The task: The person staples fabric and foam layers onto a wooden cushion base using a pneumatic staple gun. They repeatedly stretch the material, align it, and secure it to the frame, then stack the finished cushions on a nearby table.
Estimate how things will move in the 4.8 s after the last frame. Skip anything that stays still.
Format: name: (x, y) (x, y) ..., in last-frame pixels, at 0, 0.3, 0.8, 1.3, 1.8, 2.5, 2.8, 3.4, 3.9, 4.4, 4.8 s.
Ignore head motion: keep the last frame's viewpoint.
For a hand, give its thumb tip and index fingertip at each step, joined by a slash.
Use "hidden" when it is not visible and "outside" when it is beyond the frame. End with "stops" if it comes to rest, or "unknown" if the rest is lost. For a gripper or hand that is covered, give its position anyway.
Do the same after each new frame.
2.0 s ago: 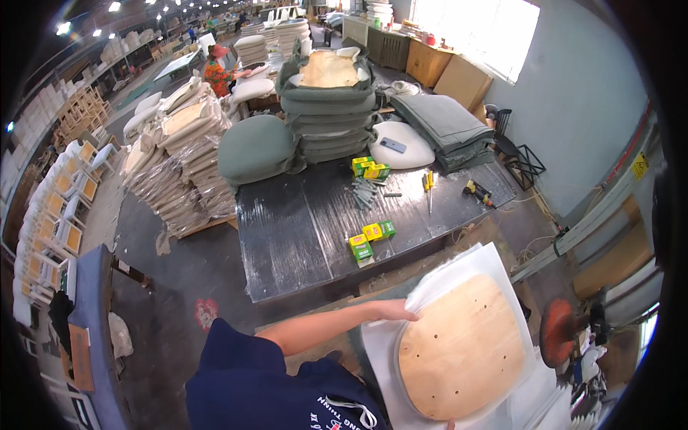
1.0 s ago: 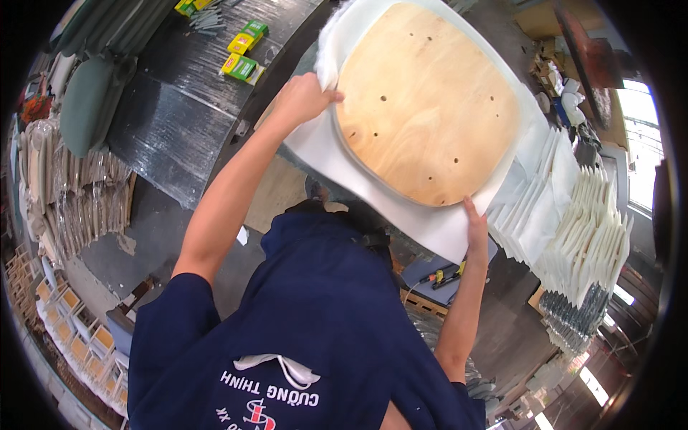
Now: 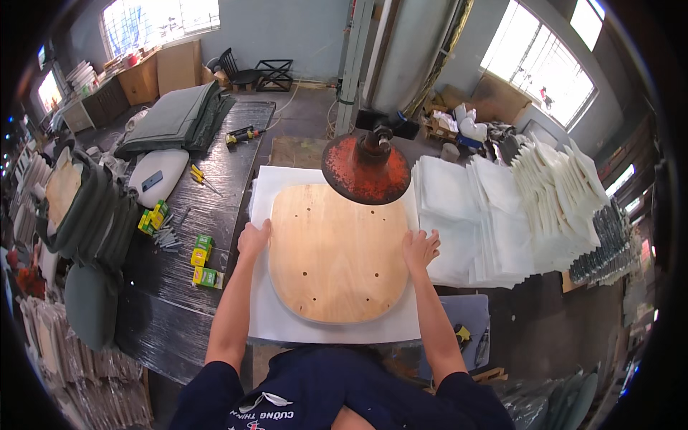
left hand: (270, 222)/(252, 229) (264, 219)/(262, 224) (269, 225)/(261, 228) (284, 226)/(267, 222) (284, 227)/(265, 221) (287, 218)/(266, 214) (281, 224)/(259, 220) stops
right hand: (410, 233)/(424, 232) (403, 234)/(411, 237) (405, 233)/(412, 235) (405, 232)/(414, 232) (443, 315)/(440, 312) (358, 361)/(365, 358) (380, 351)/(384, 353) (409, 233)/(419, 230) (406, 239)/(420, 235) (401, 236)/(419, 236) (402, 232)/(420, 232)

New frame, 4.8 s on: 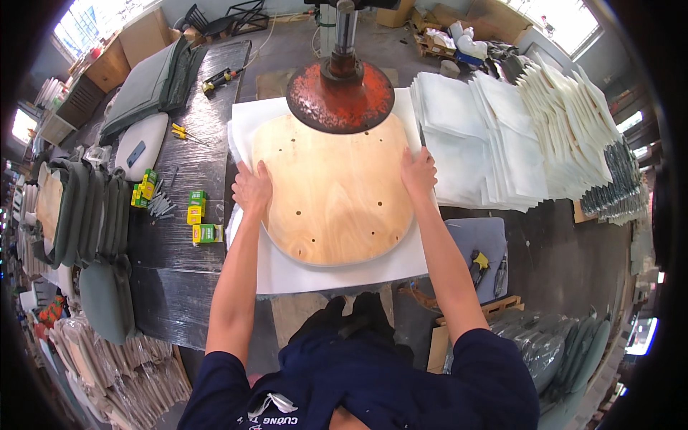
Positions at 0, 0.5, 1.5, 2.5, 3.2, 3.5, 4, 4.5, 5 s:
left hand: (262, 164)/(241, 165) (259, 163)/(236, 166) (256, 165)/(238, 167) (256, 166)/(239, 169) (256, 168)/(233, 164) (259, 172)/(239, 165) (260, 174)/(242, 164) (286, 179)/(272, 160) (322, 215)/(305, 193)
right hand: (403, 150)/(423, 150) (401, 148)/(425, 149) (403, 149)/(422, 147) (403, 148)/(422, 148) (401, 149)/(420, 147) (401, 152)/(420, 145) (401, 155)/(419, 145) (391, 161)/(405, 144) (372, 200)/(381, 180)

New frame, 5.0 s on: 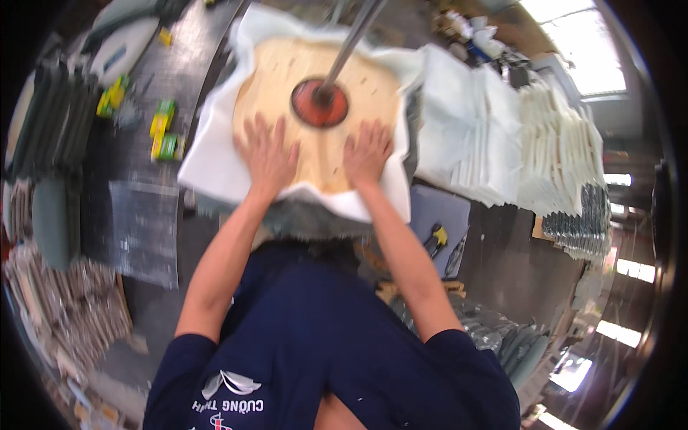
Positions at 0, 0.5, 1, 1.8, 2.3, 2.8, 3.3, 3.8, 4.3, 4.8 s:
grey-green fabric cover: (301, 219) (301, 219) (301, 219) (351, 223) (356, 220) (347, 220) (364, 209) (339, 175) (348, 184) (343, 179)
yellow pneumatic staple gun: (435, 240) (435, 240) (435, 240) (435, 240) (435, 240) (435, 240) (435, 240) (426, 242) (420, 243) (389, 212)
left hand: (292, 144)/(279, 117) (291, 143)/(269, 126) (285, 72)/(283, 57) (314, 215)/(314, 173) (323, 213)/(317, 173) (314, 205)/(313, 171) (384, 264)/(398, 249) (344, 179)/(332, 135) (378, 191)/(365, 189) (348, 160)/(343, 154)
right hand: (349, 140)/(363, 123) (346, 159)/(361, 136) (357, 89)/(362, 74) (390, 170)/(390, 170) (386, 173)/(387, 180) (393, 209)/(387, 211) (382, 198)/(389, 186) (419, 242)/(429, 242) (418, 237)/(427, 242) (386, 223)/(393, 204)

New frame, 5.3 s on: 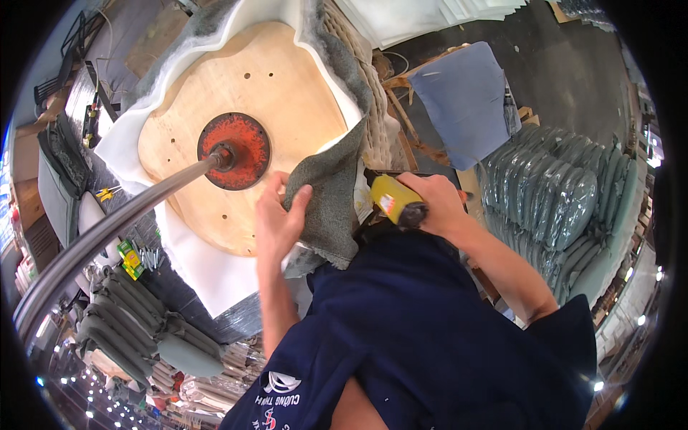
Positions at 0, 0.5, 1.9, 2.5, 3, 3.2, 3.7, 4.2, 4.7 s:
grey-green fabric cover: (331, 193) (329, 201) (348, 180) (368, 201) (355, 200) (345, 194) (342, 184) (332, 177) (329, 166)
yellow pneumatic staple gun: (400, 198) (387, 203) (387, 133) (390, 108) (344, 98) (338, 84) (389, 93) (401, 209) (400, 208)
left hand: (306, 186)/(296, 184) (328, 180)/(308, 184) (333, 138)/(324, 145) (343, 146)/(341, 152) (319, 166)/(317, 164) (312, 218)/(308, 209) (400, 217)/(363, 192) (316, 234)/(314, 214) (297, 161)/(318, 154)
right hand: (394, 213)/(394, 187) (388, 224)/(388, 191) (395, 154)/(393, 139) (398, 127)/(375, 116) (358, 115)/(350, 103) (357, 105)/(355, 91) (398, 120)/(393, 104) (395, 222)/(398, 195) (395, 228)/(398, 199)

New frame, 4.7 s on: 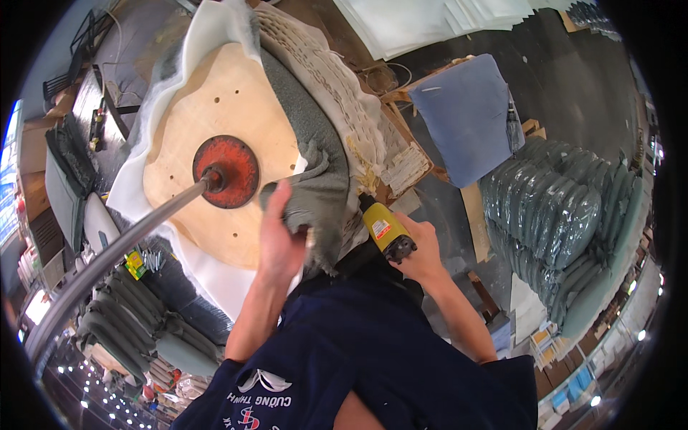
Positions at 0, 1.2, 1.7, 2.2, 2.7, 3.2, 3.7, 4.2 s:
wooden seat board: (222, 159) (222, 159) (222, 159) (222, 159) (222, 159) (231, 159) (231, 194) (238, 179)
white foam sheet: (215, 167) (215, 167) (215, 167) (215, 167) (215, 167) (229, 175) (230, 212) (232, 198)
grey-green fabric cover: (317, 188) (312, 162) (321, 177) (313, 158) (333, 133) (337, 187) (347, 233) (344, 194)
yellow pneumatic staple gun: (387, 230) (363, 213) (379, 229) (373, 218) (369, 213) (385, 208) (397, 177) (390, 140)
left hand: (283, 184)/(305, 177) (294, 113)/(309, 116) (308, 222)/(294, 199) (308, 168)/(308, 163) (331, 140)/(324, 141) (230, 245)/(204, 242) (298, 310)/(310, 297) (338, 262)/(327, 259)
right hand: (381, 250)/(385, 222) (361, 240)/(368, 214) (374, 237)/(379, 213) (369, 239)/(371, 207) (358, 230)/(360, 209) (385, 226)/(386, 200) (398, 194)/(397, 176) (395, 155)/(394, 134)

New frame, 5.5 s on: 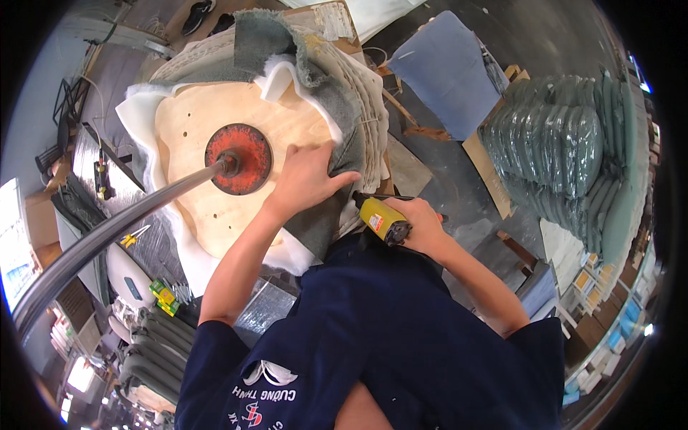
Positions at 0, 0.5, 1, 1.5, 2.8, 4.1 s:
white foam sheet: (230, 172) (230, 172) (230, 172) (230, 172) (230, 172) (223, 187)
grey-green fabric cover: (331, 193) (326, 204) (319, 197) (327, 179) (325, 165) (323, 171)
yellow pneumatic staple gun: (384, 219) (371, 227) (354, 231) (362, 207) (446, 73) (363, 113)
left hand: (350, 177)/(326, 162) (344, 195)/(317, 189) (304, 206)/(286, 206) (316, 205)/(295, 220) (403, 142)/(394, 111) (337, 190)/(313, 156)
right hand: (385, 234)/(383, 210) (374, 242)/(375, 217) (361, 249)/(370, 223) (377, 220)/(379, 198) (431, 98)/(427, 63) (372, 137)/(358, 116)

